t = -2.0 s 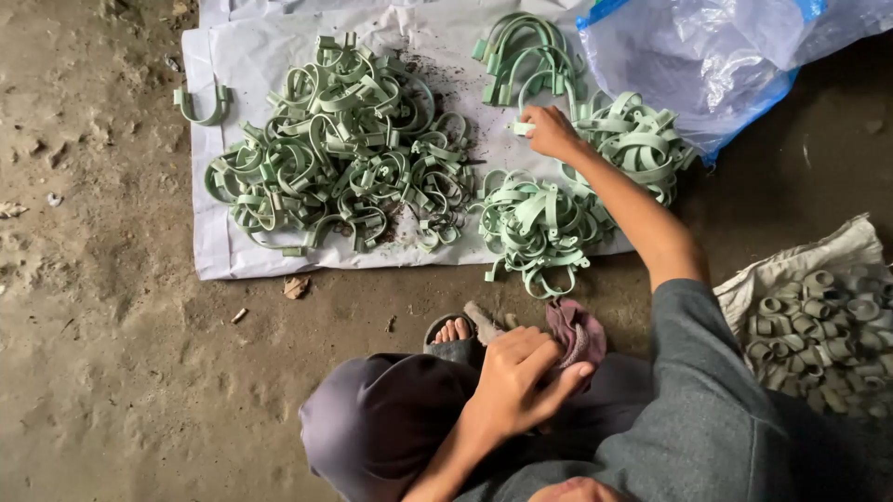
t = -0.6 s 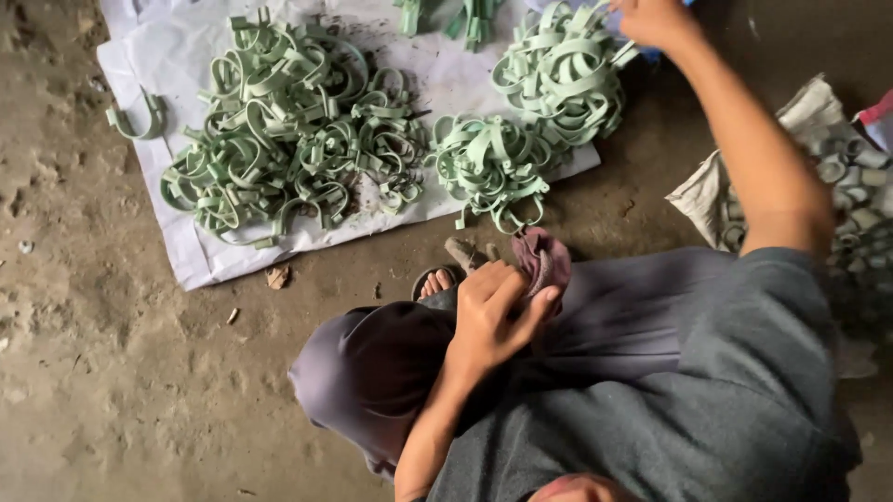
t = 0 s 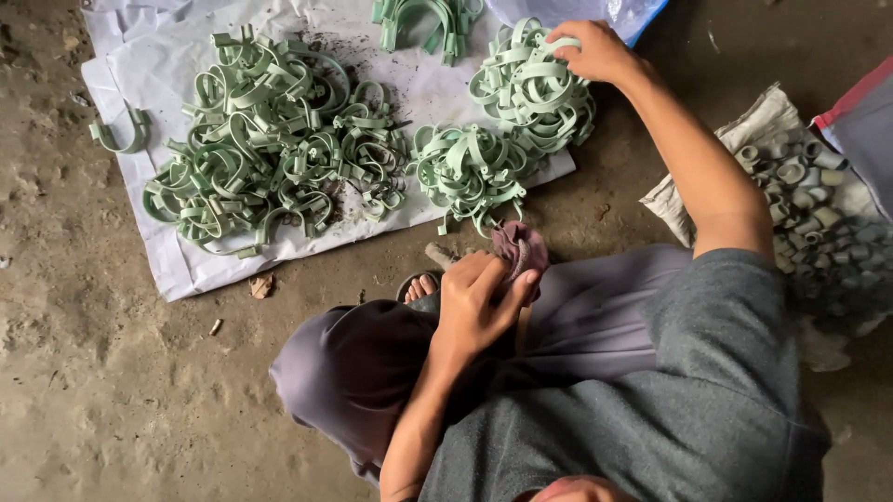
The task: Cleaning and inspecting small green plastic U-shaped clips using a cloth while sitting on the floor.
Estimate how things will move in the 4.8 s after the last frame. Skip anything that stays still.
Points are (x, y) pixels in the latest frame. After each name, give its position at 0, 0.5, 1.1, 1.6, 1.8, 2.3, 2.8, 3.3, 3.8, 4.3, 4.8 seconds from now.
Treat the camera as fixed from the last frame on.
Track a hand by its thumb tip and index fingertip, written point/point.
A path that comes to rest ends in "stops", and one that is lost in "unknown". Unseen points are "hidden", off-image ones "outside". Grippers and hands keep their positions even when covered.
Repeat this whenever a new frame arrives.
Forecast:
green plastic U-shaped clip: (564, 47) (551, 45) (548, 43) (550, 54) (550, 52) (544, 45) (551, 47) (551, 47) (551, 47) hidden hidden
maroon cloth: (519, 251) (518, 254) (522, 251) (522, 253) (522, 254) (523, 254) (521, 250) (496, 271) (491, 302) (446, 352) (472, 327)
left hand: (530, 270)/(495, 292) (532, 271)/(497, 291) (538, 269)/(504, 287) (538, 271)/(507, 286) (539, 272)/(506, 286) (538, 272)/(507, 285) (536, 272)/(507, 281) (508, 314)/(486, 299) (498, 320)/(468, 284) (369, 363)/(370, 345) (380, 367)/(428, 358)
right hand: (561, 48)/(549, 40) (578, 51)/(546, 41) (555, 55)/(545, 36) (548, 70)/(543, 42) (550, 66)/(543, 41) (558, 45)/(541, 34) (570, 10)/outside (494, 251)/(469, 240) (555, 345)/(511, 272) (488, 294)/(521, 253) (538, 244)/(540, 251)

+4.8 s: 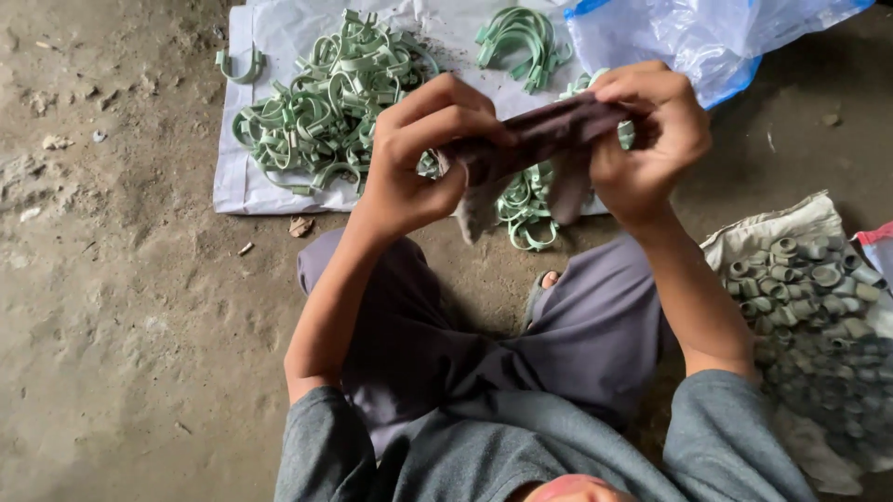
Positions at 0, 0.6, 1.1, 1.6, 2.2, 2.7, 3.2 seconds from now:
maroon cloth: (537, 146) (555, 173) (537, 154) (516, 162) (521, 174) (504, 166) (512, 144)
left hand: (453, 154)/(503, 135) (517, 199)/(522, 142) (511, 124)/(513, 114) (477, 93)/(491, 86) (508, 131)/(491, 97) (502, 128)/(490, 102) (519, 134)/(513, 103)
right hand: (608, 102)/(611, 96) (588, 114)/(601, 123) (569, 102)/(585, 78) (548, 148)/(541, 88) (525, 123)/(560, 133) (534, 152)/(527, 141) (531, 129)/(536, 112)

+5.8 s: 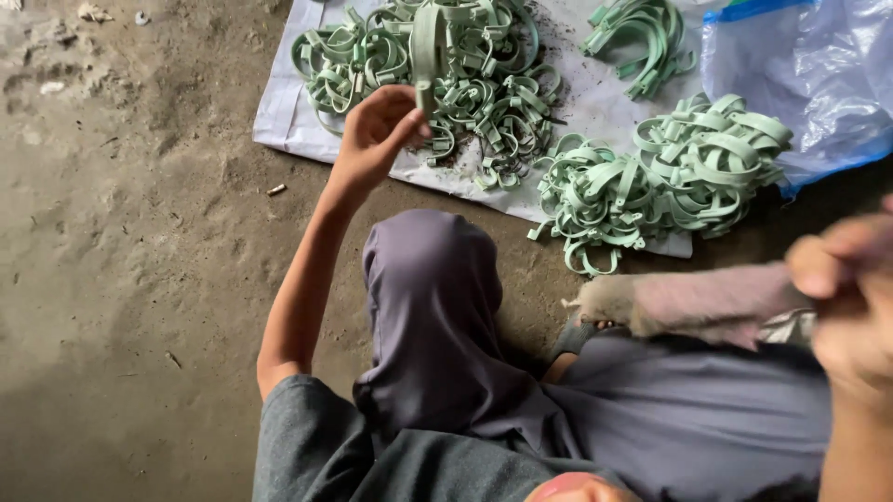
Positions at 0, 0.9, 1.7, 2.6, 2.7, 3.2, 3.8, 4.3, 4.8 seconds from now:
maroon cloth: (712, 300) (640, 317) (613, 297) (657, 298) (659, 295) (620, 311) (626, 301) (626, 305) (621, 323)
green plastic U-shaped clip: (426, 49) (617, 223) (604, 222) (619, 229) (618, 239) (605, 236) (613, 239) (624, 239) (626, 244)
left hand: (424, 119)/(427, 104) (603, 284)/(613, 257) (581, 282)/(601, 254) (582, 299)/(601, 268) (598, 308)/(617, 275) (586, 281)/(605, 284) (586, 283)/(610, 287) (589, 288)/(614, 292) (590, 293)/(611, 299)
right hand: (889, 268)/(883, 214) (646, 262)/(636, 248) (636, 269)/(612, 244) (657, 252)/(648, 239) (650, 256)/(647, 246) (612, 275)/(607, 279) (634, 254)/(624, 250) (639, 279)/(625, 266) (632, 291)/(631, 288)

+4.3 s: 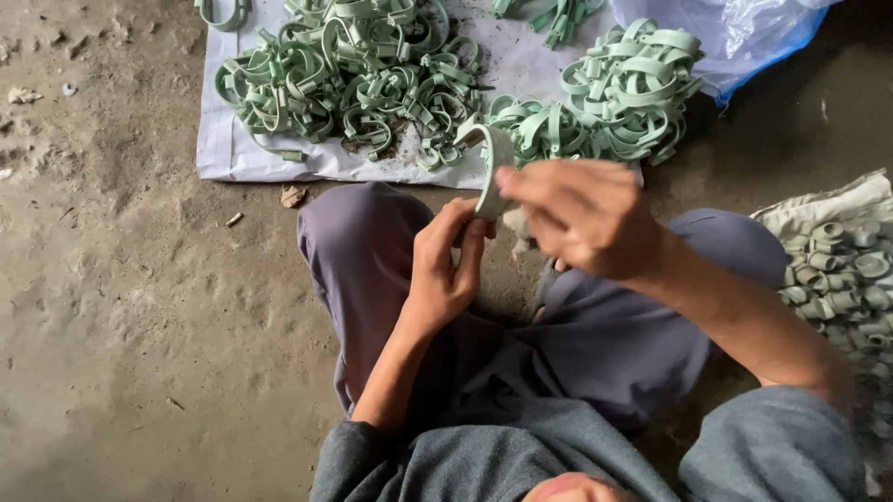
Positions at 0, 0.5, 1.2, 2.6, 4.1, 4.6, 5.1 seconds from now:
maroon cloth: (519, 226) (515, 243) (504, 232) (558, 212) (560, 218) (542, 249) (550, 259)
green plastic U-shaped clip: (494, 162) (496, 166) (495, 169) (516, 195) (522, 189) (502, 177) (512, 190)
left hand: (477, 217)/(499, 214) (477, 221)/(499, 222) (478, 222)/(495, 223) (509, 238)/(523, 216) (480, 244)/(505, 248) (486, 230)/(499, 234) (489, 260)/(499, 258)
right hand: (526, 199)/(505, 188) (518, 210)/(515, 207) (501, 223)/(494, 221) (540, 177)/(538, 175) (546, 158)/(546, 155) (503, 221)/(484, 222) (537, 236)/(511, 245)

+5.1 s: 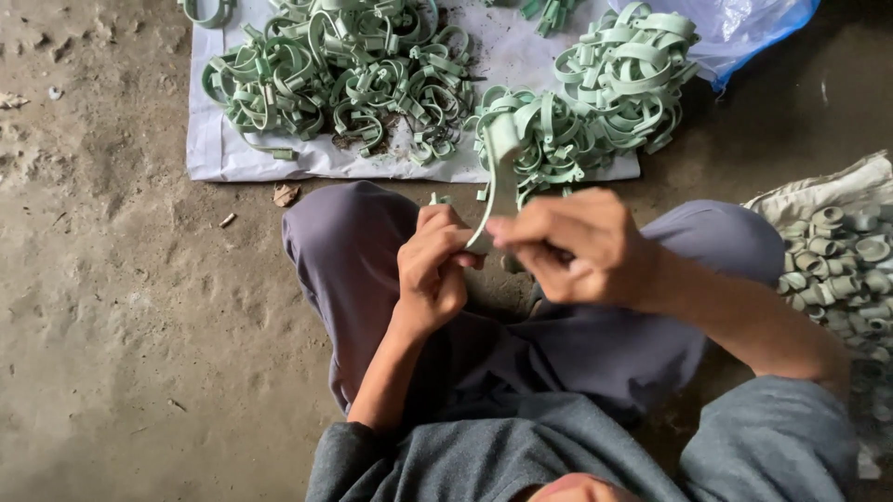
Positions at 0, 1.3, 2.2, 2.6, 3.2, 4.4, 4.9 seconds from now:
maroon cloth: (537, 255) (518, 212) (535, 220) (553, 172) (573, 161) (506, 194) (511, 228)
green plastic U-shaped clip: (498, 184) (476, 193) (413, 177) (443, 185) (480, 161) (487, 153) (487, 161)
left hand: (477, 257)/(487, 255) (458, 229)/(476, 232) (405, 224)/(400, 242) (420, 230)/(432, 232) (429, 242)/(421, 190) (440, 214)/(476, 225) (464, 229)/(483, 215)
right hand: (524, 232)/(498, 241) (521, 189)/(502, 179) (546, 129)/(530, 116) (527, 151)/(513, 128) (540, 133)/(555, 103) (497, 196)/(489, 183) (478, 218)/(473, 207)

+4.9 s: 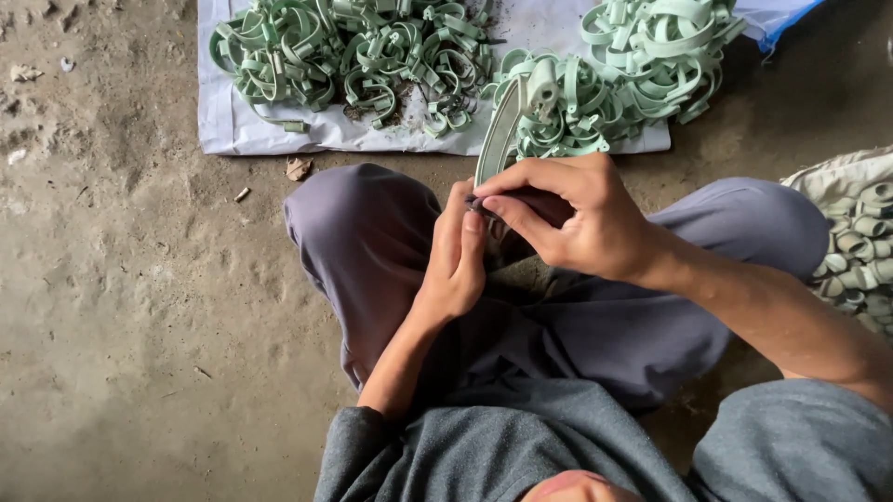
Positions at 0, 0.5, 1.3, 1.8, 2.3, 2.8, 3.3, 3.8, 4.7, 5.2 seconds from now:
maroon cloth: (523, 213) (526, 212) (517, 195) (501, 212) (540, 158) (517, 200) (536, 182) (516, 222) (504, 230) (591, 154)
green plastic U-shaped clip: (500, 137) (498, 150) (492, 151) (486, 147) (489, 151) (480, 156) (492, 165) (489, 163) (485, 159) (484, 203)
left hand: (473, 213)/(494, 196) (462, 217)/(491, 212) (460, 213)/(484, 217) (452, 209)/(472, 221) (453, 209)/(465, 229) (461, 213)/(465, 236) (480, 235)/(481, 207) (465, 217)/(486, 222) (449, 217)/(459, 209) (433, 216)/(431, 211)
right hand: (488, 201)/(482, 190) (490, 204)/(474, 198) (504, 182)/(484, 164) (501, 185)/(478, 165) (479, 189)/(465, 180) (525, 137)/(499, 125) (502, 152)/(492, 149) (511, 182)/(490, 182) (488, 187)/(471, 180) (568, 133)/(538, 127)

